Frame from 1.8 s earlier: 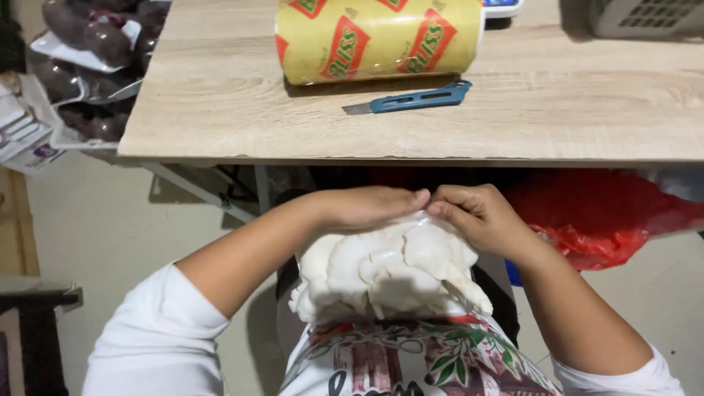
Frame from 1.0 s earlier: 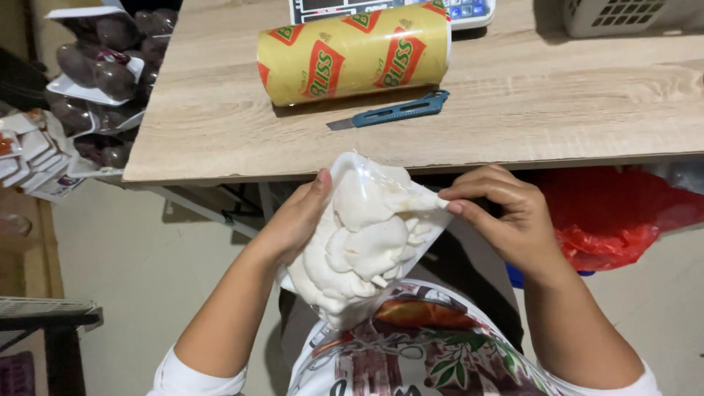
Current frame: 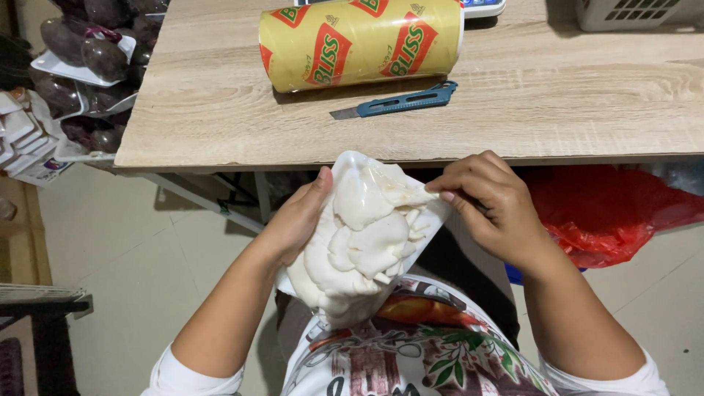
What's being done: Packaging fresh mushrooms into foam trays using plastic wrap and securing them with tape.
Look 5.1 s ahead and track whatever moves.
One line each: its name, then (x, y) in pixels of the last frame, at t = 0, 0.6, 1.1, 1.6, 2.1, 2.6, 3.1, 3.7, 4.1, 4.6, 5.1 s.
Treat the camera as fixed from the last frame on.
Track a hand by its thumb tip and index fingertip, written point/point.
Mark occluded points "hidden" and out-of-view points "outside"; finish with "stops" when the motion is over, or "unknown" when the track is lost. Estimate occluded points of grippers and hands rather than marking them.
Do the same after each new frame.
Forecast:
plastic-wrapped white foam tray of mushrooms: (361, 240) (355, 239) (356, 240) (359, 240) (361, 242) (365, 246) (365, 245) (366, 244) (364, 245) (372, 214) (377, 228)
left hand: (329, 164)/(360, 180) (328, 164)/(358, 181) (330, 168)/(356, 183) (336, 169)/(361, 182) (344, 172)/(372, 188) (345, 180)/(373, 198) (335, 182)/(372, 200) (338, 184)/(378, 203) (331, 183)/(373, 200) (347, 144)/(361, 157) (395, 138)/(415, 141)
right hand: (438, 187)/(429, 188) (421, 198)/(423, 194) (434, 182)/(436, 190) (426, 183)/(423, 190) (458, 183)/(457, 191) (458, 220)/(460, 210) (451, 212)/(453, 227) (467, 173)/(455, 187) (449, 167)/(446, 184) (442, 148)/(449, 162) (454, 170)/(456, 185)

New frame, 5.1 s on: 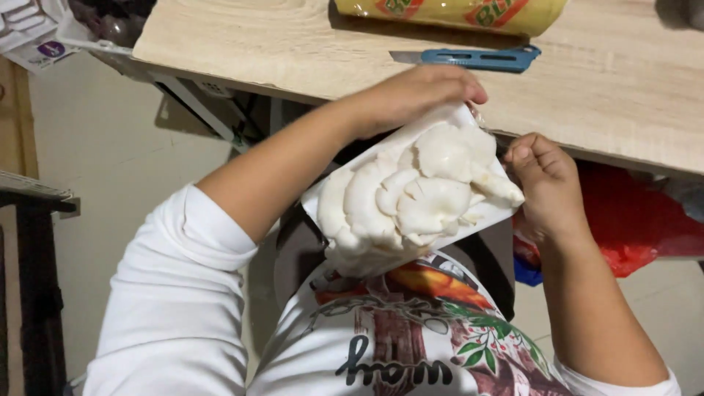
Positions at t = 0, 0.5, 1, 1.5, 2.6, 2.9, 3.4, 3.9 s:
plastic-wrapped white foam tray of mushrooms: (412, 189) (406, 196) (392, 209) (381, 222) (385, 227) (388, 230) (384, 232) (400, 232)
left hand: (469, 90)/(485, 100) (495, 114)/(489, 113) (475, 112)/(461, 123) (423, 157)/(424, 161) (420, 146)/(431, 175) (419, 145)/(429, 176) (417, 150)/(425, 176) (423, 151)/(415, 177)
right hand: (513, 144)/(511, 161) (505, 145)/(505, 165) (497, 156)/(484, 172) (461, 173)/(457, 189) (437, 192)/(431, 197) (435, 200)/(426, 196) (433, 205)/(417, 185) (523, 187)/(445, 164)

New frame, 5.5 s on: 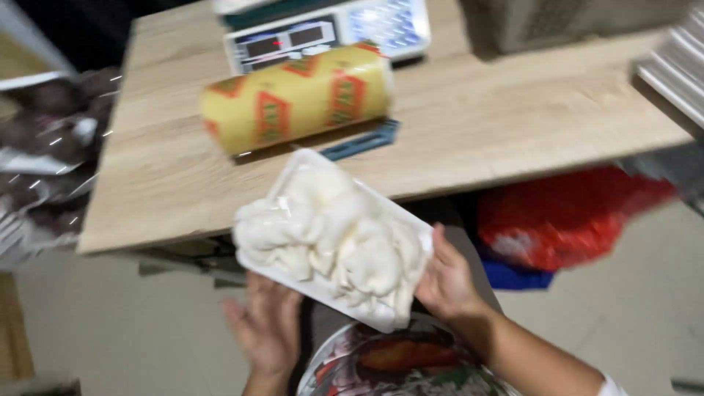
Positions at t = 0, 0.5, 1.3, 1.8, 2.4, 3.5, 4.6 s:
plastic-wrapped white foam tray of mushrooms: (333, 240) (342, 267) (355, 271) (417, 252) (412, 256) (406, 263) (412, 255)
left hand: (225, 301)/(259, 248) (265, 258)/(304, 231) (315, 251)/(349, 236) (387, 237)/(387, 212) (405, 231)/(398, 223) (392, 273)/(384, 268) (405, 253)/(394, 257)
right hand: (436, 224)/(391, 221) (433, 231)/(430, 210) (379, 255)/(380, 253) (459, 212)/(457, 225) (455, 215)/(453, 230) (425, 231)/(429, 242) (426, 229)/(428, 235)

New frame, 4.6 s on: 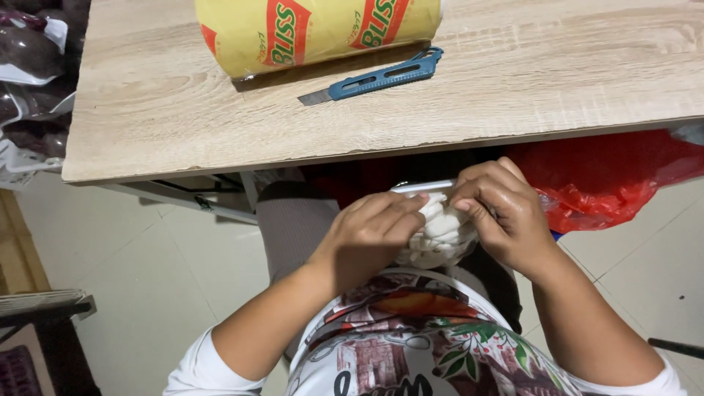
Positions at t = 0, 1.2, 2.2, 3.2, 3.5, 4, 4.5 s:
plastic-wrapped white foam tray of mushrooms: (433, 227) (426, 223) (429, 237) (429, 240) (440, 246) (442, 243) (446, 252)
left hand: (426, 224)/(413, 227) (422, 195)/(414, 194) (421, 184)/(417, 186) (401, 178)/(400, 181) (413, 188)/(410, 188) (418, 201)/(419, 206) (418, 216)/(421, 225)
right hand: (454, 199)/(453, 205) (445, 212)/(447, 212) (470, 205)/(473, 199) (435, 184)/(437, 199) (444, 202)/(442, 215) (443, 208)/(445, 221) (440, 227)/(438, 227)

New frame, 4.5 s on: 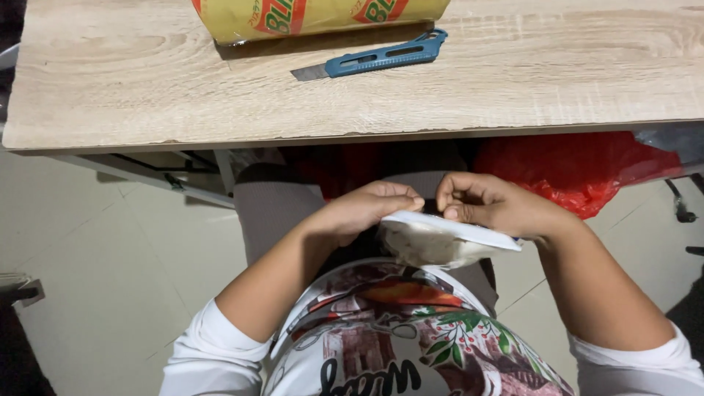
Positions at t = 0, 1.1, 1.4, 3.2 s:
plastic-wrapped white foam tray of mushrooms: (445, 239) (433, 232) (412, 235) (612, 141)
yellow Bliss plastic wrap roll: (321, 14) (321, 14) outside outside
blue utility knife: (372, 58) (372, 58) (372, 58) (292, 36)
left hand: (418, 201)/(420, 210) (230, 76)/(145, 45) outside (332, 44)/(336, 22)
right hand: (441, 213)/(439, 213) (501, 236)/(446, 213) (461, 248)/(429, 206) outside/(697, 127)

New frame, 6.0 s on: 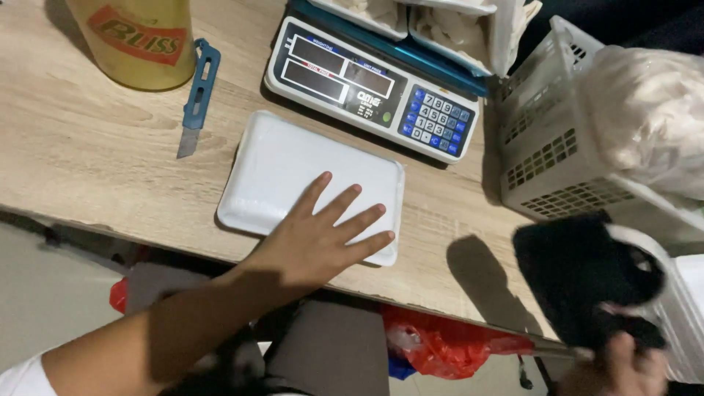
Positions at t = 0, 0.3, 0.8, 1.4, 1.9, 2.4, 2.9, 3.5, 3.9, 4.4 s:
black tape dispenser: (588, 280) (472, 233) (466, 222) (463, 225) (462, 220) (470, 226) stops
strip of clear tape: hidden hidden hidden (512, 280) (503, 344) (465, 333) (458, 322) (436, 334) (407, 229) (408, 230)
left hand: (326, 260)/(390, 235) (359, 291)/(387, 258) (466, 289)/(464, 264) (468, 288)/(461, 264) (469, 289)/(461, 261) (495, 299)/(475, 300) (490, 291)/(477, 295) (478, 290)/(467, 288) (431, 177)/(424, 179) (423, 180)/(417, 184)
right hand: (593, 319)/(600, 301) (495, 274)/(521, 275) (510, 261)/(477, 257) (532, 319)/(525, 323) outside (450, 369)/(439, 370) (440, 352)/(436, 350) (426, 375)/(410, 366) (405, 272)/(386, 273) (404, 273)/(388, 278)

